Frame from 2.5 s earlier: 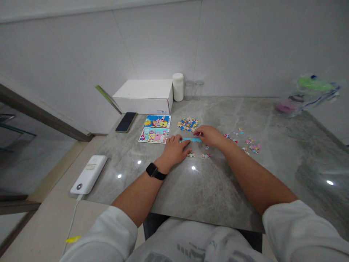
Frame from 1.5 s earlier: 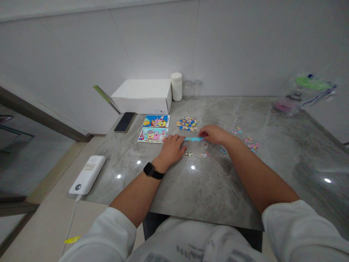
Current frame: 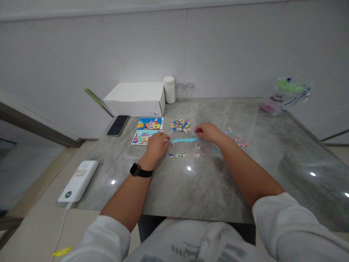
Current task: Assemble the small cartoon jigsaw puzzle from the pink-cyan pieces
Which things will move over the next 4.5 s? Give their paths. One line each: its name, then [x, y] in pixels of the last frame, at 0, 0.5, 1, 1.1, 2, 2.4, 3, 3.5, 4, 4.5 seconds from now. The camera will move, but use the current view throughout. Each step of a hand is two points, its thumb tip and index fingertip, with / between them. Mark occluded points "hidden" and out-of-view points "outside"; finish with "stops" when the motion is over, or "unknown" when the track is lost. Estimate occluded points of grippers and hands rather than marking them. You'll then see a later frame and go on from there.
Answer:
red and purple puzzle piece: hidden hidden hidden hidden hidden hidden hidden [215, 135] [203, 122] [180, 140]
left hand: [168, 141]/[170, 139] [170, 157]/[169, 156] [172, 152]/[171, 151] [173, 144]/[171, 146] [168, 133]/[171, 133] [166, 132]/[170, 134] [165, 132]/[168, 134] [165, 132]/[169, 134] [170, 134]/[173, 136] [179, 140]/[177, 143]
right hand: [199, 134]/[195, 133] [223, 129]/[219, 129] [242, 136]/[238, 134] [246, 134]/[242, 132] [251, 133]/[248, 130] [249, 133]/[245, 131] [239, 135]/[235, 134] [218, 136]/[215, 134] [202, 120]/[201, 121] [179, 139]/[181, 140]

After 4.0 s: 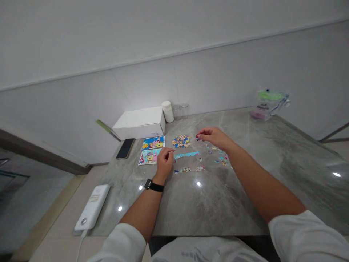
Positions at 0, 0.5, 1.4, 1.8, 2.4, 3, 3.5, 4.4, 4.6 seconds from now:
red and purple puzzle piece: [198, 138] [181, 156] [176, 167] stops
left hand: [172, 152]/[174, 152] [180, 156]/[179, 158] [175, 173]/[172, 168] [175, 172]/[172, 168] [175, 172]/[173, 168] [177, 167]/[174, 166] [174, 157]/[174, 155] [172, 153]/[173, 151] [172, 153]/[173, 151]
right hand: [197, 136]/[197, 137] [180, 155]/[182, 156] [178, 166]/[177, 167] [176, 167]/[177, 168] [177, 167]/[177, 166] [186, 146]/[185, 147] [229, 130]/[228, 131] [225, 148]/[223, 145] [224, 150]/[221, 148]

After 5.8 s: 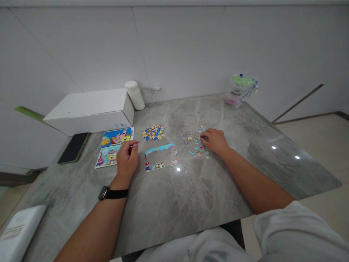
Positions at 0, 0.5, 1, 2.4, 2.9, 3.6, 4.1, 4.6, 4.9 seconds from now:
pink and red puzzle piece: [202, 138] [204, 137] [203, 139] [150, 156] [150, 164] [149, 164] [151, 167] stops
left hand: [136, 145]/[138, 143] [134, 145]/[138, 143] [134, 144]/[138, 143] [144, 164]/[145, 162] [146, 169]/[148, 166] [145, 170]/[145, 166] [147, 169]/[149, 165] [150, 168]/[152, 166] [150, 169]/[151, 167]
right hand: [202, 138]/[201, 137] [206, 137]/[203, 136] [203, 140]/[203, 138] [152, 156]/[148, 156] [152, 164]/[150, 165] [150, 163]/[150, 162] [155, 169]/[154, 166] stops

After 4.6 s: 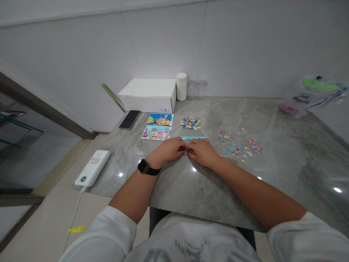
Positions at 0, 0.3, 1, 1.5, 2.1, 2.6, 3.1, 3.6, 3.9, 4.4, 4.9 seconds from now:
right hand: [188, 153]/[187, 151] [188, 154]/[187, 152] [188, 154]/[188, 152] [188, 154]/[187, 152] [188, 154]/[188, 152] [186, 154]/[185, 152] [187, 154]/[185, 152] [186, 154]/[185, 152] [186, 154]/[184, 152] [191, 144]/[189, 145] [216, 148]/[213, 150]

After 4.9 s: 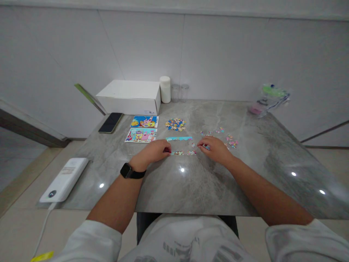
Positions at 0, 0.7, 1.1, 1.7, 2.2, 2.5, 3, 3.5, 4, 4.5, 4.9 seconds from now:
cyan puzzle piece with red mark: hidden [55, 7] hidden hidden hidden hidden hidden [218, 135] [213, 135] [181, 129] [178, 139]
left hand: [169, 154]/[170, 153] [165, 140]/[165, 139] [173, 146]/[172, 147] [168, 134]/[169, 132] [163, 130]/[164, 129] [163, 130]/[164, 129] [164, 130]/[166, 130] [164, 130]/[166, 129] [166, 131]/[168, 131] [171, 134]/[173, 135] [176, 138]/[175, 140]
right hand: [200, 147]/[197, 148] [218, 136]/[215, 136] [240, 128]/[237, 127] [245, 129]/[247, 122] [236, 130]/[235, 127] [240, 128]/[237, 127] [239, 128]/[234, 130] [215, 137]/[215, 137] [213, 140]/[213, 138] [184, 126]/[181, 126] [180, 138]/[176, 133]

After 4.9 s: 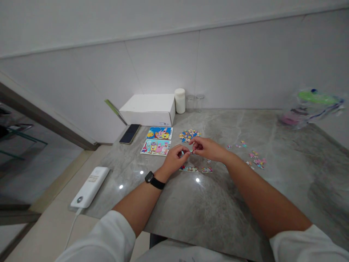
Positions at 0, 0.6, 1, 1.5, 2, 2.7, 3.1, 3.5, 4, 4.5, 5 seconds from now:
cyan puzzle piece with red mark: [191, 151] [187, 149] [182, 155] [180, 158] [180, 159] [180, 157] [180, 159] stops
left hand: [189, 153]/[189, 155] [186, 149]/[185, 152] [179, 155]/[174, 155] [181, 166]/[176, 165] [180, 166]/[175, 166] [180, 166]/[176, 160] [176, 162]/[176, 160] [177, 163]/[178, 161] [178, 165]/[177, 164] [178, 165]/[177, 162] [178, 159]/[179, 158]
right hand: [194, 153]/[190, 147] [187, 149]/[189, 148] [185, 154]/[184, 155] [183, 159]/[181, 159] [182, 159]/[181, 159] [182, 160]/[180, 154] [185, 161]/[183, 161] [182, 166]/[182, 165] [183, 165]/[183, 164] [183, 162]/[180, 162] [207, 144]/[204, 144]

